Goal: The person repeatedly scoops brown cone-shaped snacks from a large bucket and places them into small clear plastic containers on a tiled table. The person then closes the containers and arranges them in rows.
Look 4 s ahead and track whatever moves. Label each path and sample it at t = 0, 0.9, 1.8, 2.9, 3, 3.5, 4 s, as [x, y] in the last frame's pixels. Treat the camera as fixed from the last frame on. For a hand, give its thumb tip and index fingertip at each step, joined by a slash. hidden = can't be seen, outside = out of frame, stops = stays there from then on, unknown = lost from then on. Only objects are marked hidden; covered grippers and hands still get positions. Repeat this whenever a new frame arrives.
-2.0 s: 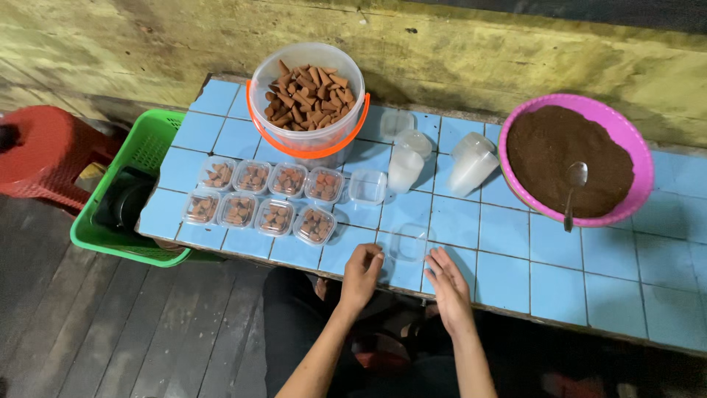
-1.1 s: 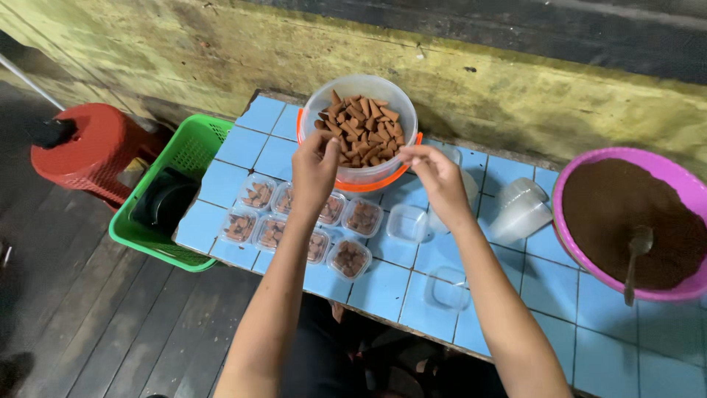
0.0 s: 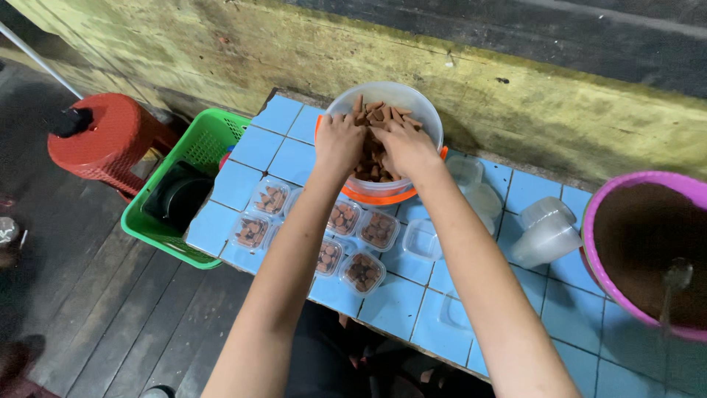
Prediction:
brown cone: hidden hidden [457, 199] [480, 321] [478, 320] [472, 310] hidden
left hand: [358, 135]/[362, 135] [360, 134]/[367, 128] [402, 170]/[396, 165] [452, 298]/[452, 296] [452, 294]/[452, 295] [450, 299]/[452, 294] [455, 308]/[463, 288]
right hand: [382, 156]/[373, 131] [389, 151]/[392, 148] [446, 206]/[452, 194] [481, 318]/[478, 311] [481, 318]/[477, 311] [471, 312]/[472, 309] [469, 312]/[469, 307]

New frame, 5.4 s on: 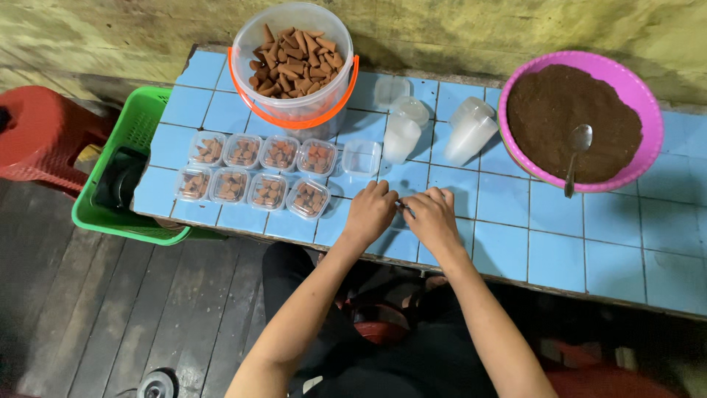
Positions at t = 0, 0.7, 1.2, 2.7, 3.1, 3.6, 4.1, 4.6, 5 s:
left hand: [391, 204]/[389, 204] [391, 204]/[392, 195] [377, 198]/[372, 201] [290, 87]/[283, 93] [288, 93]/[286, 91] [289, 87]/[285, 88] [233, 68]/[264, 73] [281, 79]/[282, 78] [279, 85]/[279, 86]
right hand: [405, 208]/[403, 203] [409, 206]/[407, 196] [434, 209]/[429, 203] [308, 69]/[305, 74] [320, 89]/[324, 85] [320, 89]/[326, 81] [305, 81]/[303, 74] [299, 69]/[295, 62] [298, 65]/[293, 56]

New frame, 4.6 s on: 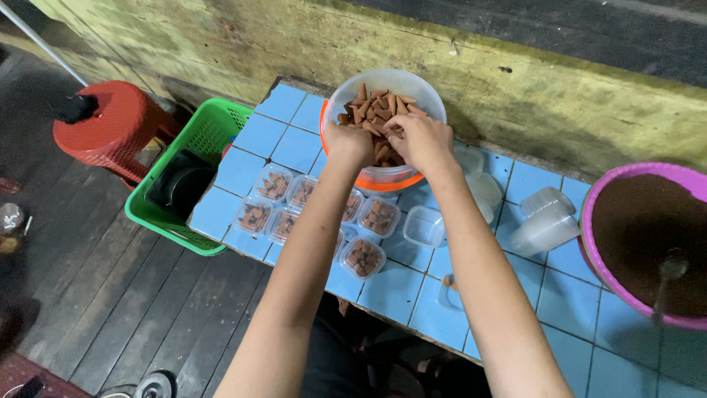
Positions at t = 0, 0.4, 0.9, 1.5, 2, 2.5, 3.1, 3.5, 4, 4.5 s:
brown cone: hidden hidden [369, 127] [395, 226] [435, 283] hidden hidden hidden hidden hidden
brown cone: hidden [390, 128] [410, 122] [491, 250] [478, 304] hidden hidden hidden hidden hidden
left hand: [367, 140]/[365, 135] [365, 147]/[362, 144] [375, 129]/[370, 129] [398, 234]/[406, 225] [448, 288]/[445, 287] [450, 288]/[450, 290] [448, 283]/[452, 285] [450, 284]/[449, 283] [446, 285]/[442, 283] [446, 296]/[446, 287]
right hand: [392, 139]/[389, 130] [392, 136]/[389, 125] [407, 130]/[407, 114] [485, 256]/[494, 234] [479, 309]/[478, 298] [477, 309]/[476, 300] [465, 302]/[468, 296] [466, 301]/[467, 295] [465, 301]/[464, 295] [458, 299]/[458, 295]

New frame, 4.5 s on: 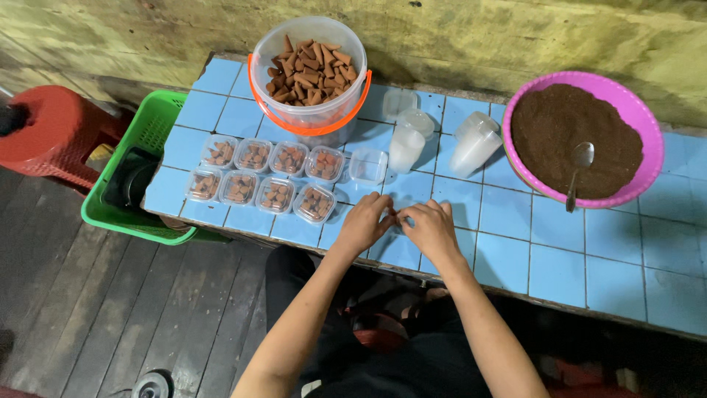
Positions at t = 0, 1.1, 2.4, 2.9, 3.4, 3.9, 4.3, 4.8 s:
left hand: [391, 221]/[389, 213] [393, 220]/[388, 219] [290, 77]/[292, 76] [295, 95]/[293, 100] [289, 96]/[291, 98] [289, 86]/[292, 95] [289, 93]/[291, 98] [290, 99]/[292, 101]
right hand: [402, 222]/[402, 218] [417, 225]/[416, 208] [383, 111]/[371, 106] [339, 71]/[316, 68] [325, 86]/[330, 93] [322, 94]/[314, 88] [324, 101]/[326, 90] [326, 102]/[327, 103]

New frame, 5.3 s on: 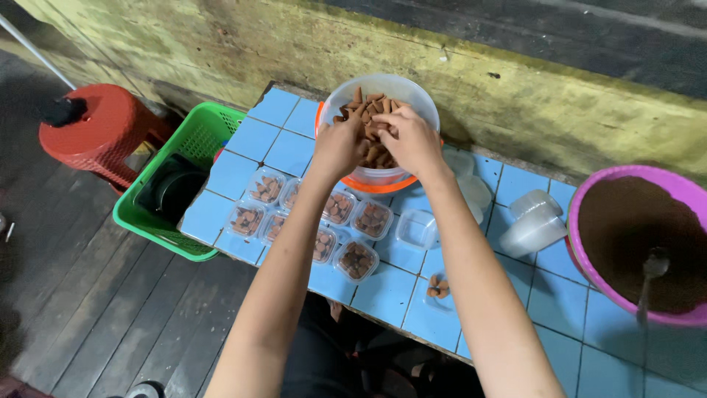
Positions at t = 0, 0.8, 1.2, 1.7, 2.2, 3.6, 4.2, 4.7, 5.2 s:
brown cone: hidden [381, 175] [408, 239] [438, 297] hidden hidden hidden hidden hidden
brown cone: hidden [450, 186] [470, 262] [460, 293] [448, 299] [436, 300] stops
left hand: [364, 143]/[359, 133] [378, 177]/[373, 173] [408, 241]/[405, 234] [435, 295]/[436, 292] [431, 293]/[432, 286] [431, 299]/[421, 296] [435, 304]/[432, 305] [433, 302]/[433, 298] [431, 302]/[434, 295]
right hand: [384, 130]/[376, 119] [452, 199]/[449, 183] [462, 271]/[466, 258] [458, 308]/[462, 294] [454, 313]/[453, 309] [449, 319]/[446, 315] [463, 312]/[457, 306] [463, 315]/[459, 301] [461, 312]/[455, 301]

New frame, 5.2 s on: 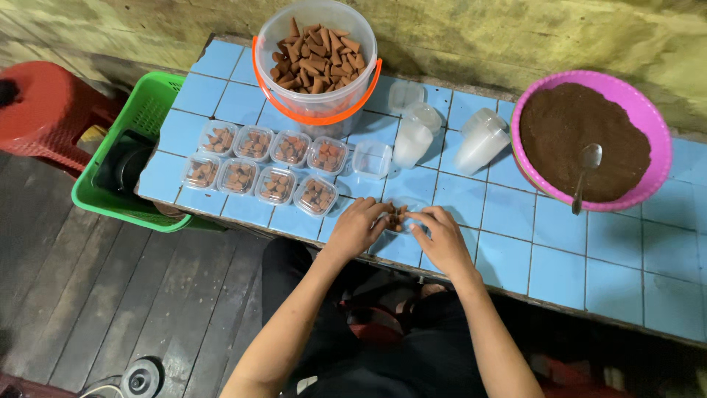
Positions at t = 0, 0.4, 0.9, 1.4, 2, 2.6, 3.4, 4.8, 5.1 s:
brown cone: hidden hidden hidden hidden hidden hidden hidden [304, 82] [342, 179]
brown cone: hidden hidden hidden hidden hidden hidden hidden [427, 169] [418, 204]
left hand: [387, 221]/[389, 214] [375, 198]/[367, 209] [330, 126]/[320, 136] [307, 64]/[307, 63] [319, 91]/[312, 87] [292, 62]/[286, 26] [292, 55]/[284, 46] [305, 87]/[302, 80] [338, 180]/[339, 175]
right hand: [414, 224]/[409, 216] [426, 213]/[419, 204] [412, 150]/[405, 155] [375, 77]/[365, 76] [351, 66]/[338, 64] [332, 83]/[331, 87] [329, 89]/[331, 83] [431, 175]/[437, 164] [424, 207]/[423, 195]

